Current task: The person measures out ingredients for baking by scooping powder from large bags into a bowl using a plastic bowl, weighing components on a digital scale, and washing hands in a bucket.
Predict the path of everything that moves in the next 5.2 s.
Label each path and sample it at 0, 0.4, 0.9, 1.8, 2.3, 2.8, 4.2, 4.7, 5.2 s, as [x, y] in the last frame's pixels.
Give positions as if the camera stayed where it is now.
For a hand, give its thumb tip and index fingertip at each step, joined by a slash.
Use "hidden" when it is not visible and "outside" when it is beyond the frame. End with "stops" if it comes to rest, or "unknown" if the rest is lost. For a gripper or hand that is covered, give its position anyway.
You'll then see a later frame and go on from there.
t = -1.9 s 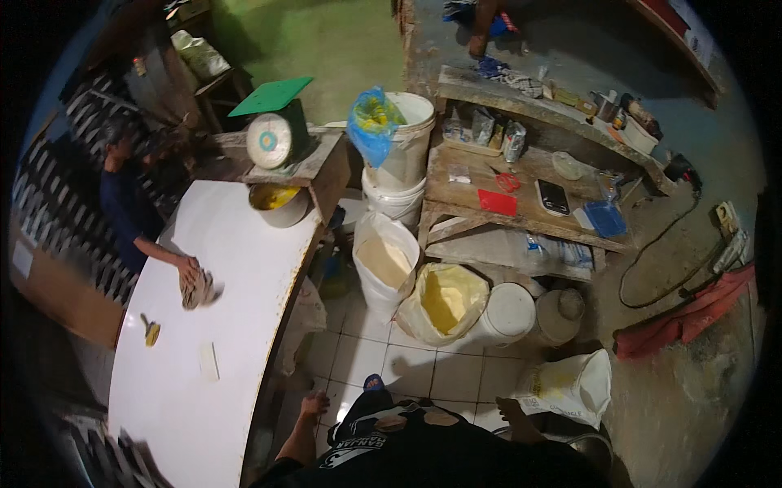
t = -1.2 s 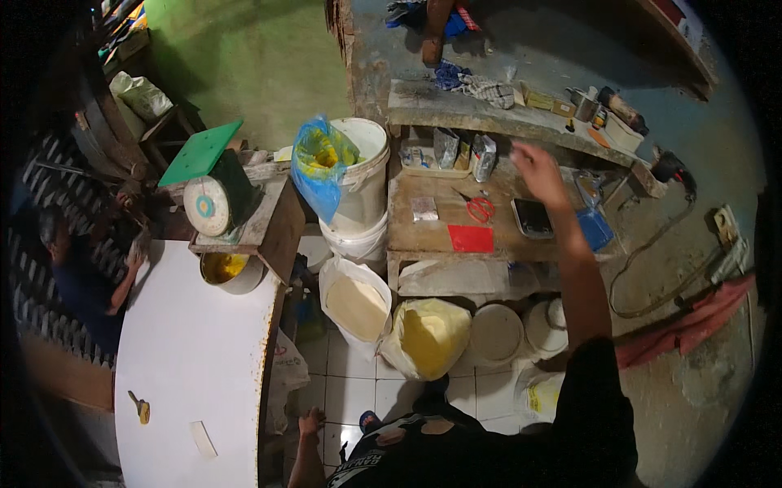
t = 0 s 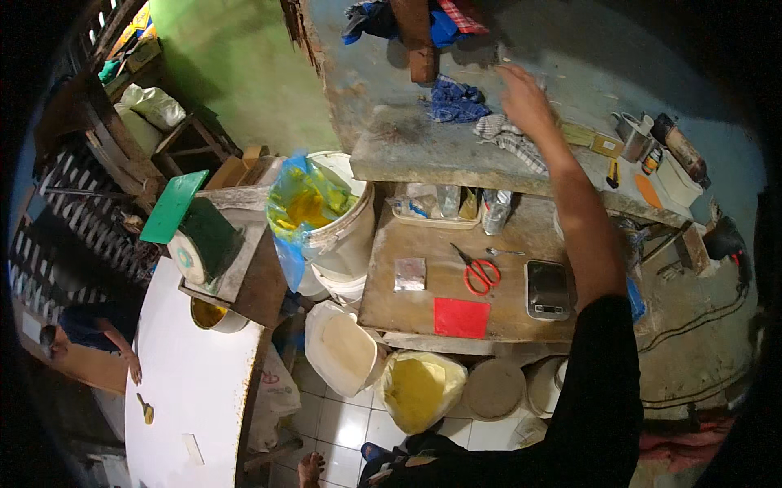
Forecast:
blue checked cloth: [456, 101] [450, 91] [327, 297] [324, 359] [332, 406] [378, 383] [470, 450] outside outside
left hand: [314, 452]/[316, 453] [287, 421]/[292, 416] [326, 294]/[361, 272] [316, 367]/[330, 359] [340, 403]/[355, 387] [405, 378]/[414, 365] [471, 452]/[475, 459] outside outside
right hand: [508, 87]/[499, 65] [456, 78]/[455, 76] [329, 267]/[326, 251] [337, 382]/[335, 357] [380, 400]/[372, 355] [395, 446]/[413, 421] [459, 447]/[480, 441] outside outside

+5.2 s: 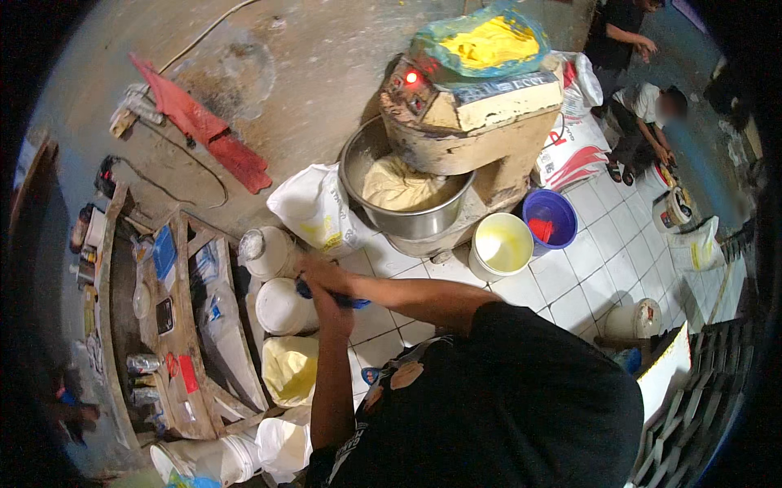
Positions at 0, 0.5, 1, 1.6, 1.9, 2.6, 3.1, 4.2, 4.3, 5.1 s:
blue checked cloth: [332, 294] [327, 274] [311, 283] [273, 303] [309, 292] [252, 352] [247, 386] [239, 355] [240, 347] [218, 372]
left hand: [309, 275]/[328, 266] [298, 261]/[315, 241] [332, 295]/[319, 291] [262, 309]/[273, 297] [294, 293]/[298, 277] [254, 355]/[258, 348] [240, 386]/[247, 379] [211, 354]/[227, 343] [221, 346]/[245, 344] [197, 375]/[205, 365]
right hand: [302, 278]/[297, 266] [294, 240]/[286, 217] [305, 272]/[299, 275] [296, 334]/[283, 313] [290, 279]/[283, 268] [281, 365]/[267, 356] [253, 387]/[242, 385] [266, 364]/[228, 352] [269, 357]/[225, 346] [214, 342]/[213, 350]

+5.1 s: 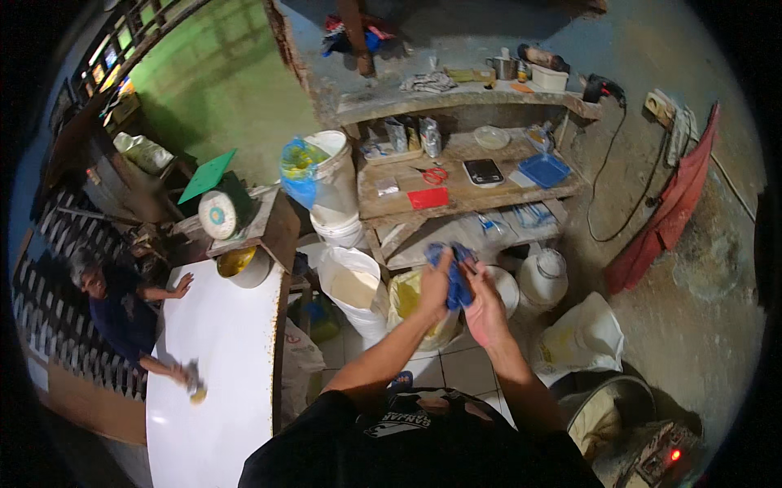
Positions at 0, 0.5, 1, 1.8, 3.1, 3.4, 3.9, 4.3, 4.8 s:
blue checked cloth: [453, 272] [484, 263] [367, 67] hidden hidden hidden hidden hidden hidden
left hand: [451, 247]/[461, 257] [477, 273]/[482, 252] [366, 83]/[361, 68] [491, 363]/[500, 360] outside outside outside outside unknown
right hand: [487, 278]/[476, 266] [498, 258]/[486, 253] [481, 309]/[486, 310] [395, 473]/[393, 474] outside outside unknown

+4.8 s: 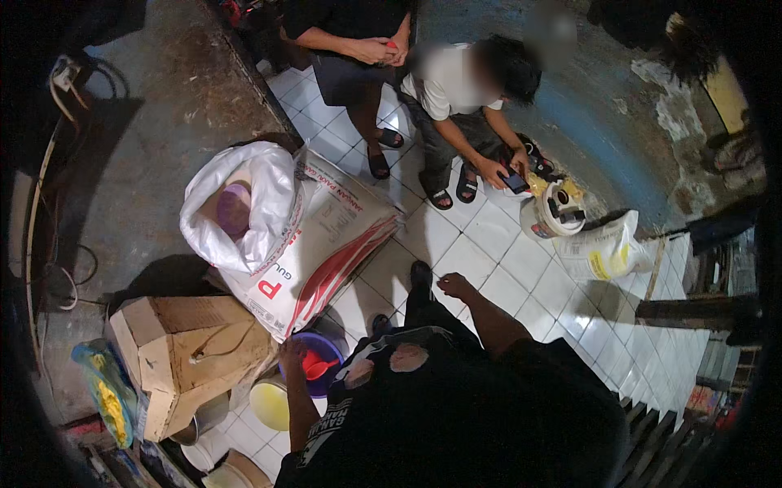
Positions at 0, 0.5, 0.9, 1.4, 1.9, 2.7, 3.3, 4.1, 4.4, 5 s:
open white sack of sugar: [240, 207] [240, 207] [240, 212] [237, 220] [218, 215] [221, 212] [222, 211] [237, 209] [229, 221] [249, 228]
left hand: [294, 341]/[293, 334] [264, 309]/[252, 315] [226, 244]/[202, 262] [184, 274]/[179, 268] [183, 260]/[175, 261] [166, 237]/[177, 233] [152, 249]/[161, 245] [210, 279]/[219, 262] [195, 287]/[188, 292] [191, 236]/[203, 229]
right hand: [437, 282]/[439, 285] [357, 228]/[357, 226] [272, 176]/[269, 142] [237, 171]/[233, 165] [204, 140]/[204, 142] [235, 146]/[244, 137] [272, 143]/[276, 153] [248, 141]/[243, 150] [255, 146]/[260, 146] [288, 182]/[284, 191]

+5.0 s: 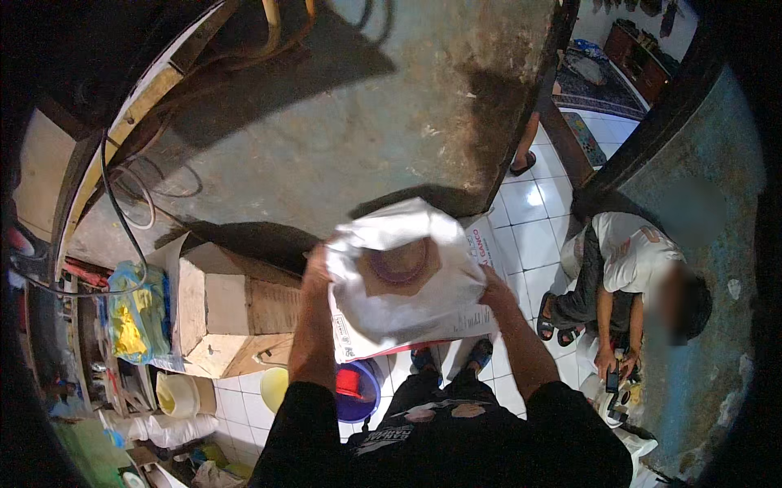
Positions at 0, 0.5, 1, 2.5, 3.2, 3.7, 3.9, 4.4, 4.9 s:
open white sack of sugar: [403, 273] [394, 261] [399, 259] [397, 256] [398, 253] [392, 257] [392, 259] [404, 260] [392, 260]
left hand: [336, 235]/[353, 237] [326, 265]/[317, 265] [335, 298]/[350, 290] [333, 257]/[317, 257] [368, 264]/[373, 262] [325, 307]/[338, 295] [329, 262]/[318, 257] [332, 232]/[346, 234] [369, 280]/[349, 280]
right hand: [473, 266]/[463, 267] [455, 255]/[460, 243] [454, 210]/[446, 209] [461, 249]/[470, 238] [439, 243]/[440, 235] [475, 206]/[463, 209] [462, 251]/[461, 256] [458, 294]/[456, 280] [432, 238]/[439, 217]

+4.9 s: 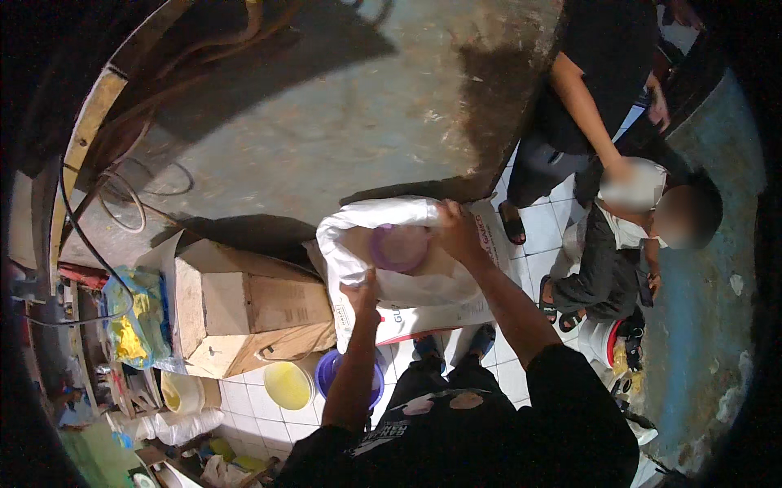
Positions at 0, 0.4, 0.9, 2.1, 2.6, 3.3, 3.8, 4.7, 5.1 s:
open white sack of sugar: [395, 250] [400, 254] [407, 246] [410, 239] [400, 249] [406, 251] [398, 253] [403, 248] [409, 249]
left hand: [372, 271]/[351, 271] [363, 319]/[360, 303] [382, 244]/[350, 224] [353, 218]/[331, 202] [357, 266]/[349, 261] [365, 292]/[380, 285] [371, 295]/[389, 292] [373, 284]/[354, 285] [367, 267]/[341, 262]
right hand: [436, 227]/[443, 206] [429, 186]/[431, 191] [452, 237]/[481, 216] [419, 243]/[415, 225] [422, 318]/[421, 301] [484, 247]/[466, 239] [453, 273]/[454, 270] [454, 272]/[457, 257] [463, 239]/[481, 222]

